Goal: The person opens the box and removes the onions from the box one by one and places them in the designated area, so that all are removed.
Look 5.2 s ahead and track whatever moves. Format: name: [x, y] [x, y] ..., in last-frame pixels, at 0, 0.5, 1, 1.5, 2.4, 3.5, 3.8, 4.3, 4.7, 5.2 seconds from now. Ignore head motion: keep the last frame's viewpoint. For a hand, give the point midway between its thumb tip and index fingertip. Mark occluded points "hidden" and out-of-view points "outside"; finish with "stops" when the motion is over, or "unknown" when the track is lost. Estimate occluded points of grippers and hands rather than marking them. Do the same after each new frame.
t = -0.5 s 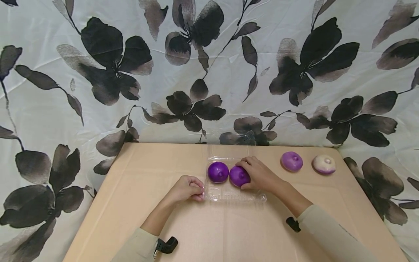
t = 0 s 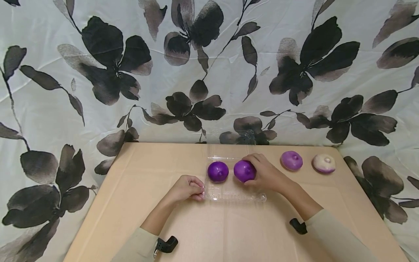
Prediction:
large oval purple onion: [244, 171] [265, 165] [291, 166] [323, 177] [339, 190] stops
right hand: [243, 173] [263, 166] [289, 167] [322, 176] [340, 188] [342, 185] [344, 181] [316, 167] [276, 159] [237, 163]

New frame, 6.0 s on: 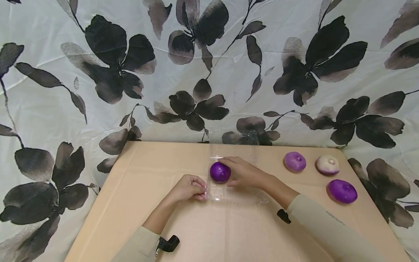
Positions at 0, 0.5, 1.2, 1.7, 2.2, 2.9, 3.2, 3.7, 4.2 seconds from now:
round dark purple onion: [220, 172] [221, 176] [221, 178] [232, 170] [256, 167] [296, 172] [302, 179] [304, 186] [305, 186]
right hand: [222, 174] [219, 177] [219, 179] [229, 173] [255, 168] [296, 173] [302, 180] [303, 187] [305, 186]

